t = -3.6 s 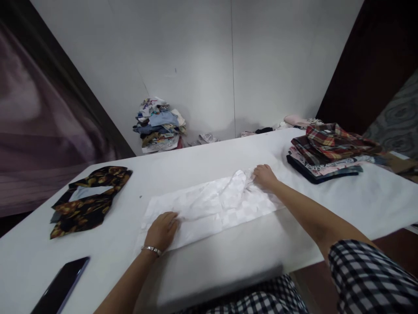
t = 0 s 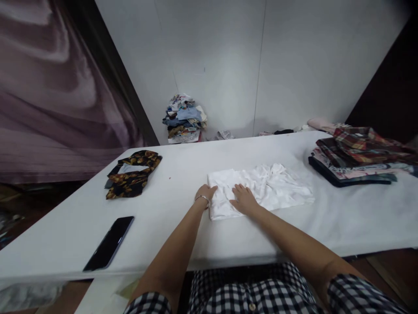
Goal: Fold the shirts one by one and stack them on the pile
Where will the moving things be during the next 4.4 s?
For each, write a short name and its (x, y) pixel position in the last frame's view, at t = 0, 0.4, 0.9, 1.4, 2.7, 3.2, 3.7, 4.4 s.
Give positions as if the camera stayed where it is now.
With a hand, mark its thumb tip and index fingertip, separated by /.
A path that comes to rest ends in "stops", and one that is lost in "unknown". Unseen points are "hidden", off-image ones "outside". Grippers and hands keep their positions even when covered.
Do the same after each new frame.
white shirt: (259, 190) (236, 194) (226, 198) (225, 198) (233, 194) (248, 191) (244, 193) (242, 193)
left hand: (216, 187)/(211, 190) (194, 189)/(191, 192) (183, 197)/(182, 201) (182, 197)/(181, 201) (189, 184)/(187, 188) (222, 179)/(219, 180) (210, 187)/(210, 188) (213, 190)/(209, 187)
right hand: (232, 200)/(232, 190) (226, 204)/(225, 190) (253, 200)/(252, 189) (233, 191)/(235, 181) (211, 185)/(210, 183) (248, 175)/(230, 185) (238, 175)/(223, 185) unknown

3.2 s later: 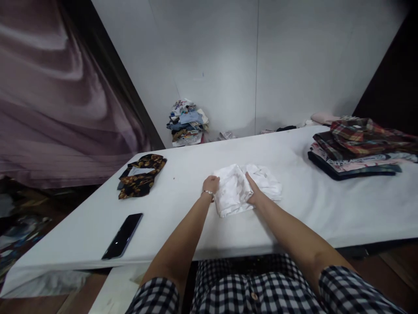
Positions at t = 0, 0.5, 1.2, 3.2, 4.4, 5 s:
white shirt: (246, 188) (242, 189) (242, 190) (230, 194) (226, 193) (227, 148)
left hand: (221, 177)/(219, 178) (210, 185)/(210, 186) (213, 188)/(209, 186) (204, 201)/(198, 198) (216, 181)/(214, 179) (209, 154)/(207, 151)
right hand: (245, 172)/(229, 183) (235, 173)/(221, 182) unknown

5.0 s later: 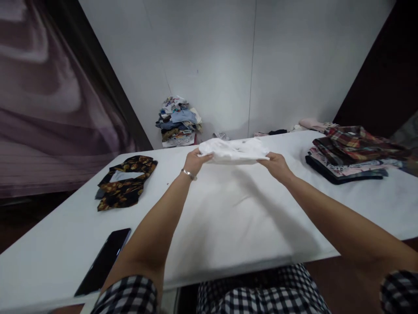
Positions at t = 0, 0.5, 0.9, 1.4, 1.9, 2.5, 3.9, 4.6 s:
white shirt: (234, 151) (240, 200) (240, 200) (238, 200) (237, 201) (240, 203) (238, 198) (239, 198)
left hand: (215, 157)/(211, 154) (220, 217)/(219, 210) (213, 203)/(213, 205) (215, 186)/(214, 190) (219, 185)/(217, 188) (224, 194)/(223, 188) (220, 190)/(210, 185) (226, 184)/(228, 188)
right hand: (256, 161)/(256, 159) (273, 212)/(262, 204) (261, 195)/(256, 189) (253, 184)/(252, 178) (253, 182)/(250, 179) (251, 189)/(249, 182) (254, 177)/(252, 172) (252, 206)/(246, 210)

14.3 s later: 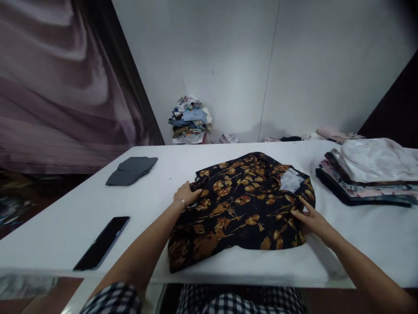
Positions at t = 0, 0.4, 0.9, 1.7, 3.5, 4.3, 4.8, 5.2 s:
black and gold floral shirt: (244, 207) (239, 191) (233, 185) (236, 197) (241, 190) (233, 194) (228, 195) (223, 197)
left hand: (201, 191)/(191, 186) (191, 161)/(191, 160) (210, 206)/(211, 197) (172, 230)/(181, 226) (184, 198)/(184, 199) unknown
right hand: (291, 211)/(298, 198) (284, 218)/(291, 203) (276, 228)/(278, 207) (309, 215)/(302, 198) (249, 205)/(243, 204) (213, 176)/(212, 175) unknown

